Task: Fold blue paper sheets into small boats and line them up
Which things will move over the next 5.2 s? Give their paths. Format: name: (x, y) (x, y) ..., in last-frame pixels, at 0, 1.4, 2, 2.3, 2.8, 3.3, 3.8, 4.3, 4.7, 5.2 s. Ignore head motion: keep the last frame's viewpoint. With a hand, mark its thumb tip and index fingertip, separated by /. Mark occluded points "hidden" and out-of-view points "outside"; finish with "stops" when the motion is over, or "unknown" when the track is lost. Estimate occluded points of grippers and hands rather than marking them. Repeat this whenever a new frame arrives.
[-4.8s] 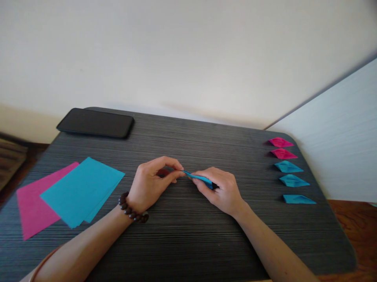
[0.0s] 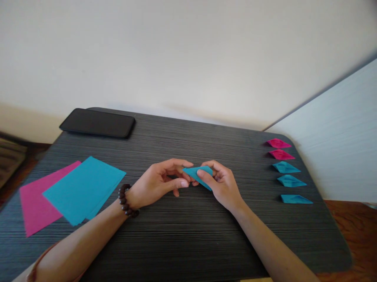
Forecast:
folded blue origami paper: (198, 175) (191, 179) (190, 183) (189, 184) (189, 176) (185, 173) (188, 179) (191, 179) (189, 180) (188, 176)
left hand: (189, 182)/(194, 166) (185, 172)/(188, 165) (185, 172)/(189, 168) (185, 173)/(192, 163) (187, 175)/(192, 162) (183, 176)/(189, 166) (180, 179)/(189, 167) (183, 175)/(188, 165) stops
right hand: (199, 173)/(199, 173) (191, 188)/(186, 169) (191, 191)/(182, 171) (192, 190)/(183, 169) (195, 181)/(197, 189) (194, 181)/(193, 186) (196, 179)/(200, 184) (196, 178)/(194, 170) (197, 177)/(193, 169) (201, 179)/(190, 172)

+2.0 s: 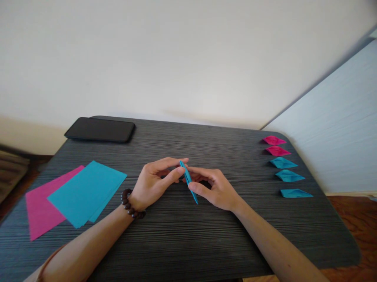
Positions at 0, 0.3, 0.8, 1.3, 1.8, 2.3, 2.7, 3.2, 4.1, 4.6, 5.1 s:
folded blue origami paper: (188, 180) (188, 181) (188, 174) (184, 172) (187, 178) (190, 177) (188, 178) (187, 174) stops
left hand: (184, 170)/(187, 166) (184, 171)/(190, 161) (185, 172)/(190, 160) (182, 175)/(187, 165) (180, 178)/(188, 166) (182, 174)/(187, 164) (184, 173)/(188, 165) (182, 171)/(188, 160) (182, 168)/(188, 159) (185, 173)/(188, 160) (186, 176)/(189, 160)
right hand: (189, 187)/(181, 169) (191, 186)/(182, 168) (194, 179)/(196, 187) (192, 178)/(193, 184) (195, 177)/(199, 183) (195, 175)/(193, 168) (196, 175)/(191, 167) (199, 176)/(188, 170) (199, 178)/(185, 171) (198, 179)/(185, 170) (195, 174)/(194, 174)

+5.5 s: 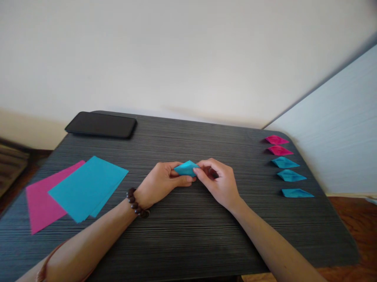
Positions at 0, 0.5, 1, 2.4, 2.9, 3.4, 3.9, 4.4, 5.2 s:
left hand: (194, 180)/(195, 172) (193, 184)/(197, 179) (193, 186)/(197, 180) (194, 181)/(198, 178) (192, 180)/(196, 179) (193, 180)/(196, 180) (192, 178)/(195, 176) (191, 179)/(196, 178) (194, 182)/(195, 186)
right hand: (196, 171)/(195, 171) (195, 179)/(195, 174) (198, 176)/(197, 173) (195, 177)/(198, 171) (199, 174)/(194, 172) (197, 175)/(196, 174) (199, 172)/(198, 171) (193, 182)/(193, 175) (194, 178)/(193, 169)

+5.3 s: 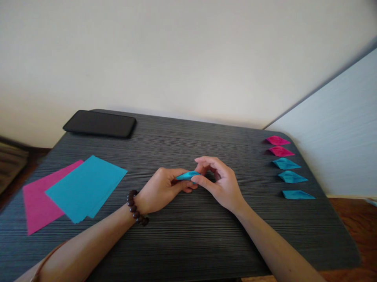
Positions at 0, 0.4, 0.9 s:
right hand: (193, 179)/(195, 162) (193, 179)/(195, 167) (196, 175)/(197, 172)

